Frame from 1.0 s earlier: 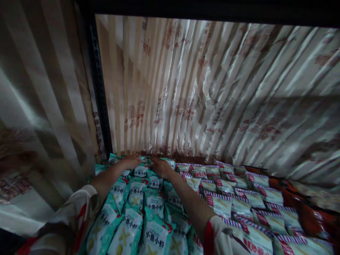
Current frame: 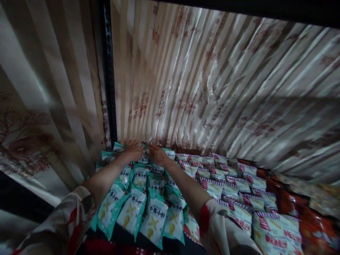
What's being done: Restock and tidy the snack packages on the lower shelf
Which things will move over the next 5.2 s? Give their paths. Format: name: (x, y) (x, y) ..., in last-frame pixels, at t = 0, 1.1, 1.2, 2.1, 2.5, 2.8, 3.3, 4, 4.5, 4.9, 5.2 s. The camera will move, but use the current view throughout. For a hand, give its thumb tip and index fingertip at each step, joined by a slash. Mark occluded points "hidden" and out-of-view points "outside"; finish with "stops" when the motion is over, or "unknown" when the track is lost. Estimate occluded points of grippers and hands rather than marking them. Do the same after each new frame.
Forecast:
left hand: (144, 151)/(144, 146) (162, 230)/(165, 205) (163, 240)/(165, 214) (162, 235)/(161, 218) (122, 233)/(116, 217) (104, 220)/(96, 202) (102, 213)/(96, 195) (109, 184)/(108, 170) (119, 161)/(116, 155) (120, 162)/(116, 155) (153, 199)/(155, 181)
right hand: (147, 151)/(146, 149) (172, 203)/(169, 185) (173, 214)/(171, 195) (169, 221)/(166, 203) (165, 240)/(163, 223) (158, 241)/(155, 224) (157, 240)/(153, 223) (161, 243)/(156, 226) (167, 251)/(161, 233) (167, 250)/(161, 231) (177, 221)/(174, 201)

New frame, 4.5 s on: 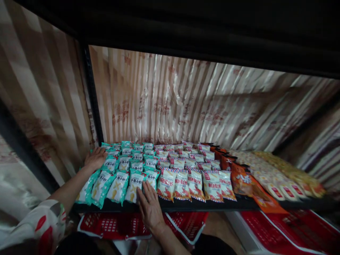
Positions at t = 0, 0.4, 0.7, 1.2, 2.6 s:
left hand: (106, 153)/(104, 150) (107, 153)/(104, 150) (131, 170)/(133, 159) (153, 210)/(158, 196) (152, 207)/(158, 195)
right hand: (143, 200)/(138, 189) (143, 200)/(138, 188) (148, 181)/(146, 170) (148, 164)/(149, 158) (150, 165)/(149, 158)

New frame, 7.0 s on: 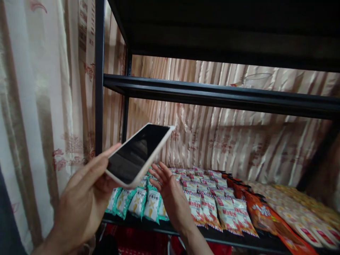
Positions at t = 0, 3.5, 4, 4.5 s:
smartphone in a pale case: (139, 153) (192, 252) (185, 250) (183, 251)
right hand: (173, 176)/(160, 165) (199, 216)/(182, 212) (193, 216)/(177, 210) (189, 217)/(174, 210)

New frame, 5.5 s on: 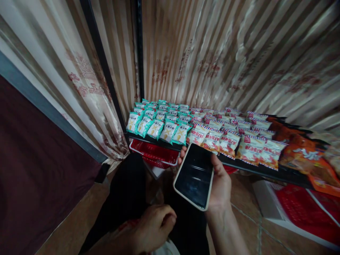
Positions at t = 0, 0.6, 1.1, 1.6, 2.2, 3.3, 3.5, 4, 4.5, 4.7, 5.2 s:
smartphone in a pale case: (194, 176) (187, 175) (179, 169) (175, 160) (173, 163) (160, 158) (163, 156) (165, 156) (169, 157) (171, 158) (174, 157)
left hand: (172, 217)/(177, 221) (169, 218)/(175, 220) (168, 211)/(173, 216) (157, 167)/(184, 187) (157, 159)/(181, 165) (149, 152)/(170, 159) (153, 149)/(174, 156) (156, 150)/(175, 156) (160, 151)/(179, 158) (161, 150)/(181, 158) (163, 147)/(185, 155)
right hand: (211, 154)/(191, 146) (201, 152)/(184, 145) (191, 145)/(175, 140) (187, 139)/(168, 138) (188, 143)/(165, 142) (194, 152)/(185, 146) (194, 161)/(183, 153) (189, 165)/(178, 155) (193, 168)/(182, 158) (194, 170)/(184, 159) (208, 166)/(192, 155)

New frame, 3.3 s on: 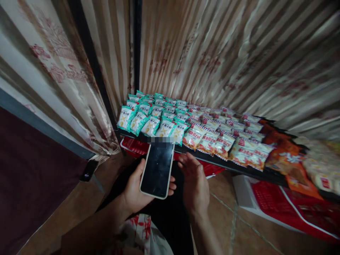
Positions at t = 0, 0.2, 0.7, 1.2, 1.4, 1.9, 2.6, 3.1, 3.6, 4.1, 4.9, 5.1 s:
smartphone in a pale case: (158, 169) (162, 167) (164, 168) (169, 170) (172, 171) (176, 172) (182, 174) (180, 164) (177, 162) (174, 162) (172, 152) (173, 150)
left hand: (144, 160)/(170, 171) (150, 157)/(175, 168) (154, 160)/(177, 169) (159, 161)/(182, 172) (161, 161)/(185, 173) (162, 158)/(190, 171) (169, 156)/(197, 170) (168, 153)/(189, 160) (165, 152)/(186, 157) (161, 151)/(187, 161) (158, 142)/(185, 149) (159, 141)/(186, 148)
right hand: (199, 165)/(187, 155) (200, 177)/(185, 163) (194, 183)/(180, 167) (198, 186)/(184, 170) (199, 187)/(186, 171) (217, 185)/(196, 167) (235, 198)/(228, 176) (181, 173)/(211, 152) (182, 182)/(177, 168) (272, 168)/(283, 136) (297, 240)/(236, 189) (264, 229)/(218, 185)

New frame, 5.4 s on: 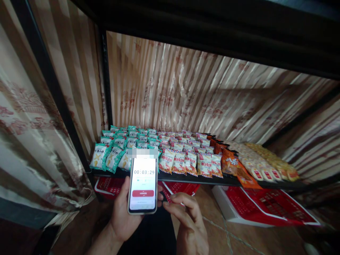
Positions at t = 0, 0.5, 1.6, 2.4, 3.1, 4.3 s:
smartphone in a pale case: (143, 182) (143, 181) (142, 172) (145, 169) (144, 169) (141, 166)
left hand: (132, 175)/(153, 177) (132, 174)/(153, 175) (131, 166)/(150, 166) (135, 164)/(153, 164) (134, 163)/(152, 164) (131, 161)/(148, 160)
right hand: (188, 228)/(165, 206) (172, 205)/(169, 196) (169, 204)/(160, 186) (171, 205)/(162, 185) (168, 201)/(158, 183) (161, 194)/(152, 180)

